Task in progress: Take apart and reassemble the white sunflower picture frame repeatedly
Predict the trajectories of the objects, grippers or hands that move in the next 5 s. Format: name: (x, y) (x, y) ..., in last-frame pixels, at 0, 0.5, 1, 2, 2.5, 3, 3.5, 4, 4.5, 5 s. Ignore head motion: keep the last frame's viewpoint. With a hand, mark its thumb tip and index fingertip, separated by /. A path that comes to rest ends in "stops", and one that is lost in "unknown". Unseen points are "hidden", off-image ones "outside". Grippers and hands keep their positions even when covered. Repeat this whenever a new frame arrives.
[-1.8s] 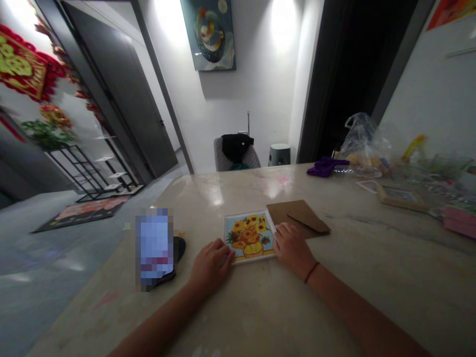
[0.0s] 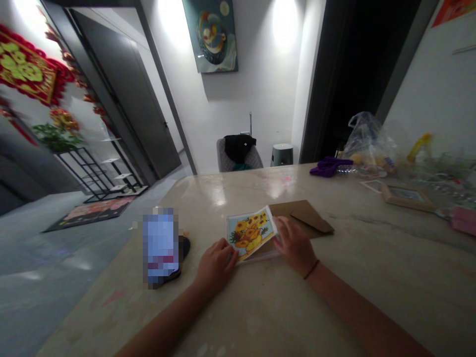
sunflower picture: (251, 233) (253, 233) (252, 228) (248, 225) (247, 233) (249, 229) (247, 214) (251, 225) (254, 234) (253, 237)
left hand: (237, 253)/(235, 261) (236, 251)/(235, 254) (225, 235)/(226, 238) (238, 245)/(236, 256) (232, 240)/(240, 246) unknown
right hand: (274, 236)/(272, 220) (274, 230)/(272, 229) (277, 226)/(275, 227) (267, 243)/(261, 238) (277, 233)/(270, 229) (276, 229)/(273, 228) (263, 237)/(264, 236) (280, 225)/(278, 226) (276, 227)/(272, 227) (274, 233)/(270, 221)

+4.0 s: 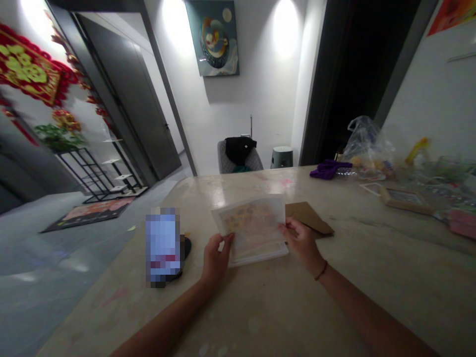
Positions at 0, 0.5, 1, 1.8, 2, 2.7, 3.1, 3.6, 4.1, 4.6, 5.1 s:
sunflower picture: (252, 226) (255, 235) (254, 238) (255, 237) (255, 236) (254, 232) (258, 235) hidden hidden hidden hidden
white picture frame: (256, 244) (256, 244) (253, 239) (253, 238) (254, 237) (252, 233) (256, 237) (261, 245) (261, 243) (258, 243) (259, 239)
brown backing board with stand: (304, 220) (304, 220) (304, 220) (304, 220) (304, 220) (295, 222) (293, 206) (263, 239) (263, 239) (259, 239) (260, 236)
left hand: (232, 237)/(234, 241) (231, 242)/(224, 230) (235, 246)/(232, 235) (245, 264)/(233, 239) (245, 261)/(233, 238) (244, 256)/(234, 234) (247, 260)/(229, 231) (257, 269)/(245, 241) (258, 270)/(247, 245) (259, 269)/(249, 239) (249, 267)/(261, 256)
right hand: (280, 226)/(279, 227) (276, 229)/(272, 229) (274, 234)/(271, 222) (272, 259)/(274, 236) (271, 258)/(274, 235) (303, 224)/(306, 214) (306, 214)/(304, 207) (274, 239)/(271, 235) (274, 242)/(270, 238) (270, 247)/(267, 235) (277, 256)/(274, 233)

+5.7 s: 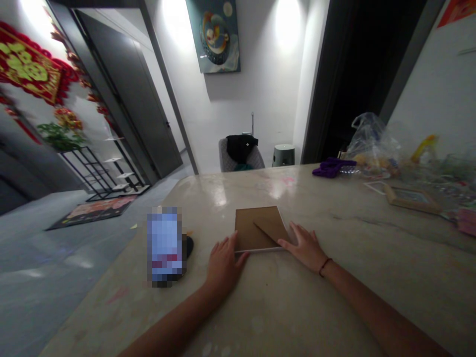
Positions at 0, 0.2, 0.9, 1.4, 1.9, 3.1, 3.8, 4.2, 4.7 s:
sunflower picture: hidden hidden hidden hidden hidden (266, 222) (265, 219) (252, 221) (252, 221)
white picture frame: (260, 231) (260, 228) (259, 225) (257, 225) (259, 225) (266, 223) (265, 220) (252, 222) (252, 222)
left hand: (246, 252)/(238, 233) (245, 251)/(240, 238) (242, 248)/(241, 237) (240, 248)/(240, 239) (225, 239)/(220, 217) (228, 231)/(236, 229) (246, 253)/(246, 233) (234, 236)/(228, 235) (217, 222)/(224, 227)
right hand: (280, 242)/(289, 222) (281, 244)/(284, 226) (278, 243)/(278, 227) (274, 242)/(277, 225) (300, 236)/(297, 208) (270, 244)/(257, 233) (283, 239)/(286, 226) (297, 216)/(297, 234) (298, 213)/(293, 237)

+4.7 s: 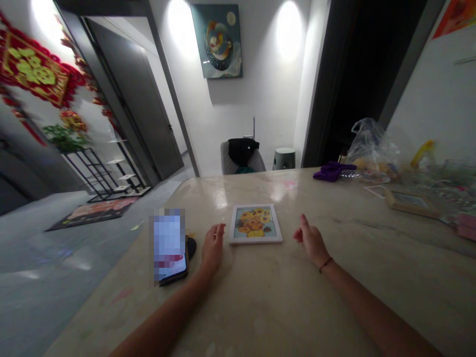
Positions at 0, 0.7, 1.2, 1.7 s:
left hand: (219, 225)/(226, 230) (233, 241)/(229, 227) (244, 251)/(243, 226) (248, 254)/(261, 239)
right hand: (300, 216)/(295, 240) (281, 239)/(280, 227) (275, 240)/(278, 234) (270, 249)/(269, 237)

